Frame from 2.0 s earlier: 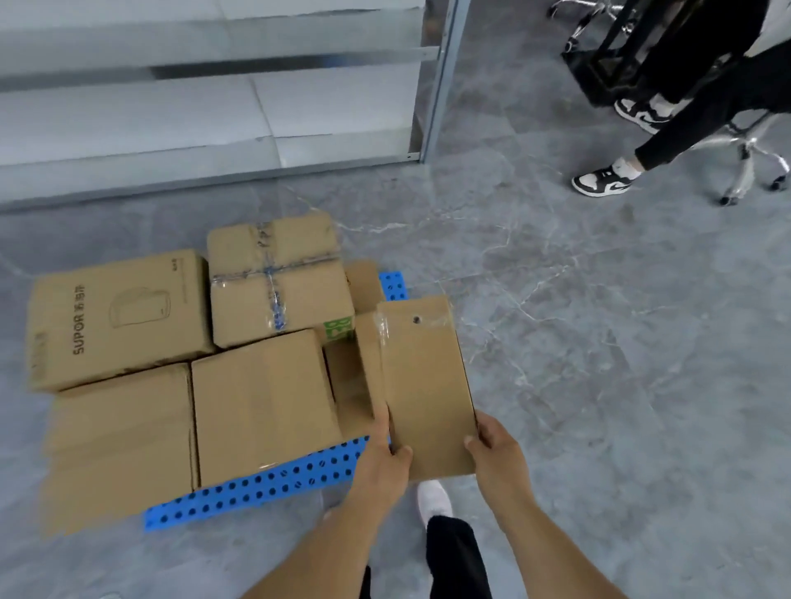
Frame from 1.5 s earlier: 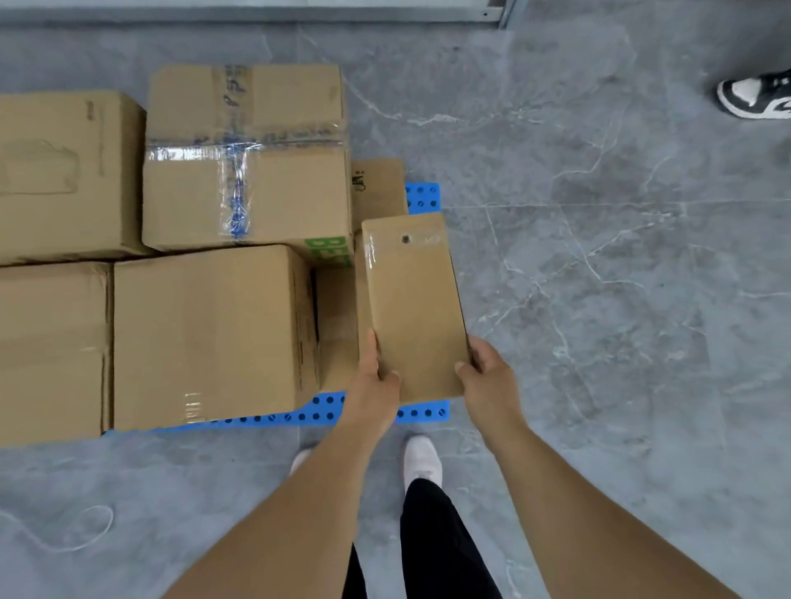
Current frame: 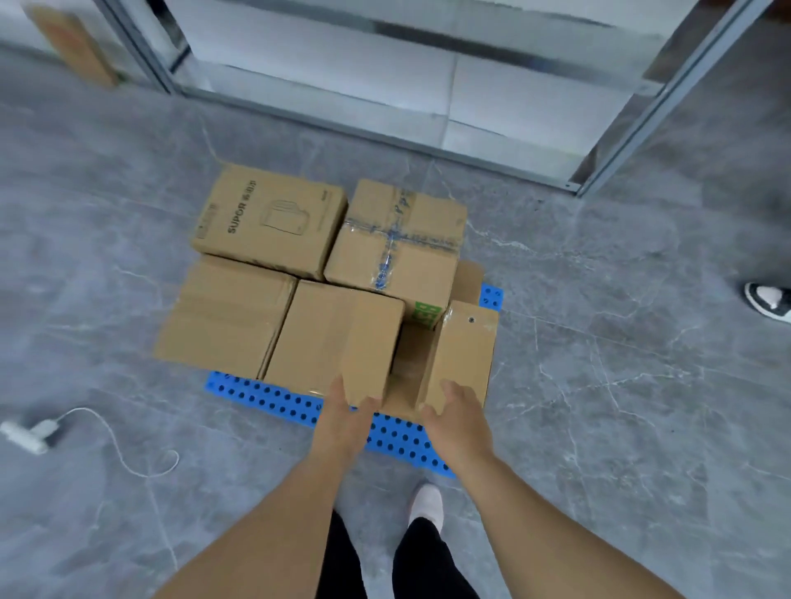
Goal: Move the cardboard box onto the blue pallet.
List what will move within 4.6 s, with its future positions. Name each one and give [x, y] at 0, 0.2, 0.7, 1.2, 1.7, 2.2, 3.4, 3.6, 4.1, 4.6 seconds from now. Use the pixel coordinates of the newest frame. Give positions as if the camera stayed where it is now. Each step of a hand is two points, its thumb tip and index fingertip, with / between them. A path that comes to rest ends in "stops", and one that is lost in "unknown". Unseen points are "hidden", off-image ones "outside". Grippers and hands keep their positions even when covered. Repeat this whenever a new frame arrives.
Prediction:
left hand: [372, 391]/[336, 368] [310, 408]/[262, 385] outside outside outside outside outside outside outside outside
right hand: [425, 398]/[442, 373] [373, 398]/[388, 369] [71, 406]/[109, 367] outside outside outside outside outside outside outside

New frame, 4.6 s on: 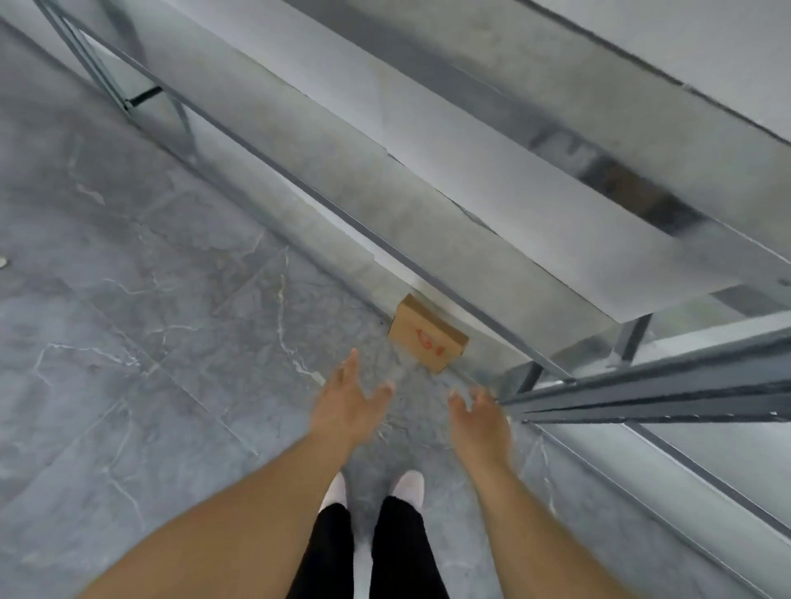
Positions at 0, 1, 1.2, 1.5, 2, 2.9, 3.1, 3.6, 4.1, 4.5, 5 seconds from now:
flat cardboard box with red print: [428, 335] [432, 336] [425, 362] [401, 395] [455, 449] outside outside outside outside outside outside
left hand: [389, 379]/[350, 343] [408, 301]/[394, 298] [386, 324]/[381, 334] [358, 377]/[357, 387] [390, 447]/[398, 436] outside outside outside unknown
right hand: [455, 392]/[469, 387] [459, 330]/[461, 338] [450, 359]/[450, 367] [440, 405]/[439, 406] [500, 538]/[510, 518] outside unknown

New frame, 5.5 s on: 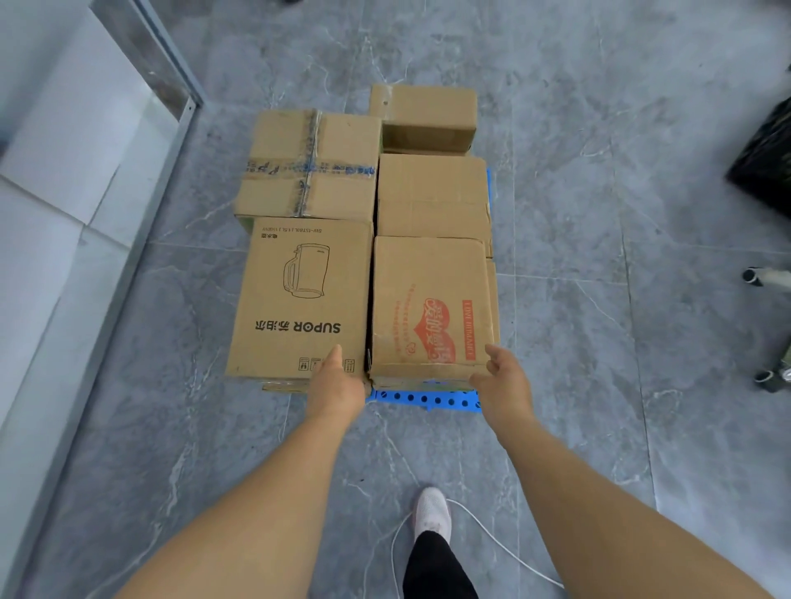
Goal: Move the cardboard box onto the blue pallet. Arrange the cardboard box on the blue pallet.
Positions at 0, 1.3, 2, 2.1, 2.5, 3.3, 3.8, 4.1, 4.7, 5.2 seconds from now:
SUPOR kettle cardboard box: [303, 298] [303, 298] [306, 331] [305, 330] [299, 332] [294, 335] [296, 342] [294, 346] [288, 350] [288, 350]
green-striped cardboard box: [284, 387] [284, 387] [312, 410] stops
left hand: [342, 380]/[330, 338] [283, 395]/[258, 372] [273, 376]/[274, 376] [270, 375]/[273, 376] [265, 375]/[266, 377] [265, 375]/[265, 369] [266, 376]/[267, 374] [265, 377]/[265, 378] [310, 399]/[308, 396] [373, 398]/[366, 377]
right hand: [475, 374]/[485, 342] [359, 403]/[373, 388] [359, 390]/[369, 385] [358, 387]/[369, 383] [356, 387]/[366, 383] [354, 383]/[363, 383] [357, 383]/[363, 390] [357, 383]/[362, 391] [396, 410]/[402, 408] [468, 400]/[472, 393]

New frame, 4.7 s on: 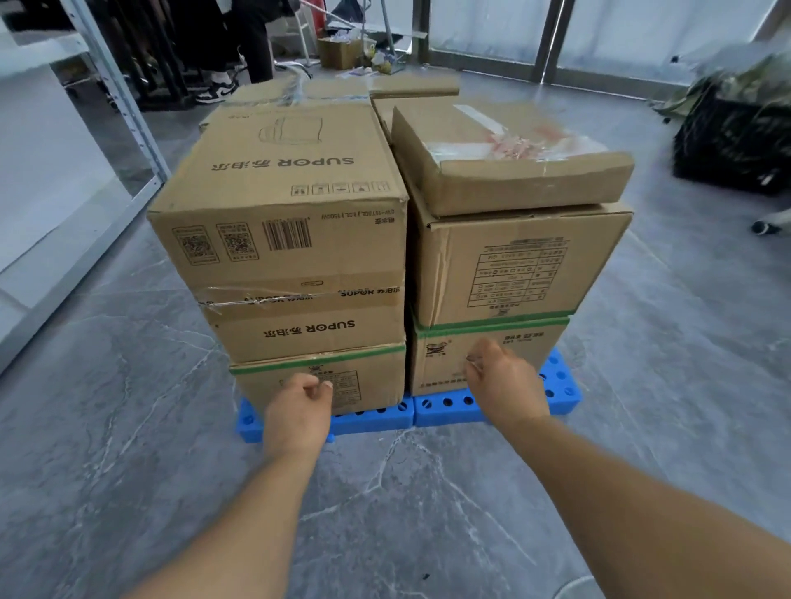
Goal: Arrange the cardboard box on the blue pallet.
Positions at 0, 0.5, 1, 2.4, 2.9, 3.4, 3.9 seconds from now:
green-striped cardboard box: [328, 380] [328, 380] [328, 380] [328, 380] [328, 380] [328, 380] [311, 369]
left hand: [322, 376]/[317, 382] [430, 342]/[410, 319] [428, 341]/[404, 316] [410, 347]/[412, 332] [253, 372]/[202, 374] [258, 362]/[248, 350] [308, 385]/[273, 376]
right hand: [471, 358]/[479, 359] [575, 323]/[574, 319] [573, 316]/[556, 310] [570, 323]/[563, 324] [561, 323]/[554, 314] [559, 327]/[552, 314] [548, 359]/[553, 349]

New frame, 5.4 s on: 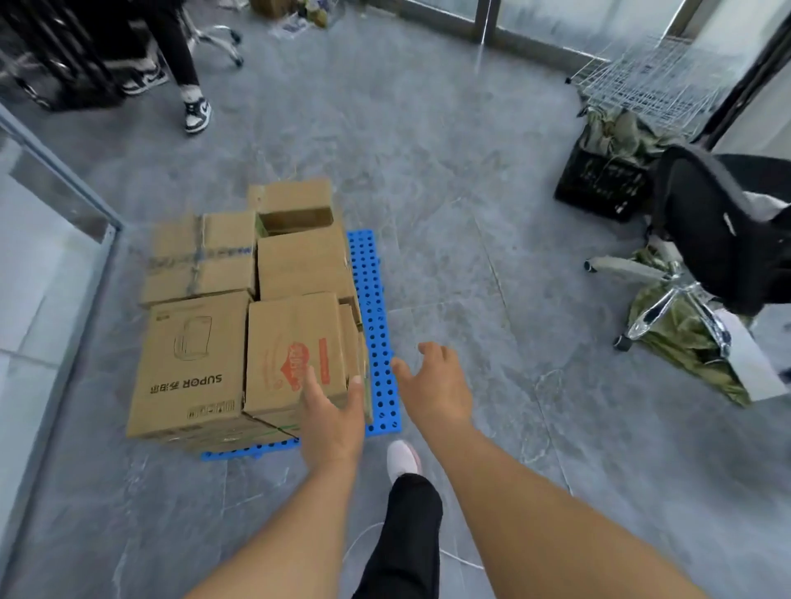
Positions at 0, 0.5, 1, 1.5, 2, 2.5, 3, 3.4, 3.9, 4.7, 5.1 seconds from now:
green-striped cardboard box with clear tape: [304, 263] [304, 263] [304, 263] [304, 263] [304, 263] [304, 263] [304, 263] [309, 279] [319, 277] [323, 273] [326, 271]
left hand: [357, 373]/[309, 357] [343, 258]/[301, 266] [317, 224]/[285, 252] [369, 248]/[346, 276] [390, 258]/[379, 283] [375, 312]/[367, 331] [371, 316]/[358, 328] [370, 317]/[355, 331] [368, 324]/[359, 330] [367, 317]/[356, 320] [366, 319]/[355, 324]
right hand: [397, 357]/[419, 350] [372, 225]/[383, 225] [352, 191]/[349, 188] [382, 197]/[375, 193] [376, 217]/[367, 217] [365, 265]/[356, 260] [357, 259]/[342, 256] [354, 262]/[343, 263] [352, 264]/[346, 261] [347, 258]/[346, 261] [349, 256]/[348, 259]

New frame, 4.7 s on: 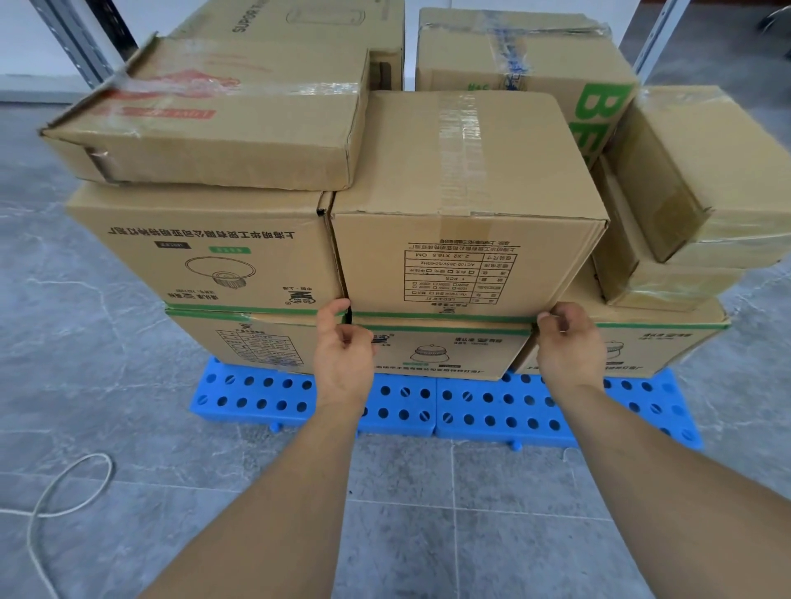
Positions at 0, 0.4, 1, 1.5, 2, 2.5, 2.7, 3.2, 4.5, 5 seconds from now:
green-striped cardboard box: [637, 333] [637, 333] [637, 333] [637, 333] [613, 327] [611, 333] [613, 336] [611, 335] [607, 346] [607, 346]
left hand: [359, 329]/[351, 298] [358, 330]/[349, 301] [356, 336]/[345, 316] [469, 349]/[475, 340] [579, 362]/[540, 316] [575, 373]/[529, 328] [575, 374]/[529, 331] [553, 374]/[524, 329] [332, 345]/[301, 320] [315, 319]/[322, 324]
right hand: [544, 311]/[538, 312] [548, 312]/[543, 316] [535, 333]/[525, 347] [615, 341]/[607, 357] [720, 323]/[723, 323] [711, 333]/[702, 332] [712, 337]/[702, 335] [708, 335]/[698, 335] [448, 337]/[438, 368] [433, 326]/[419, 338]

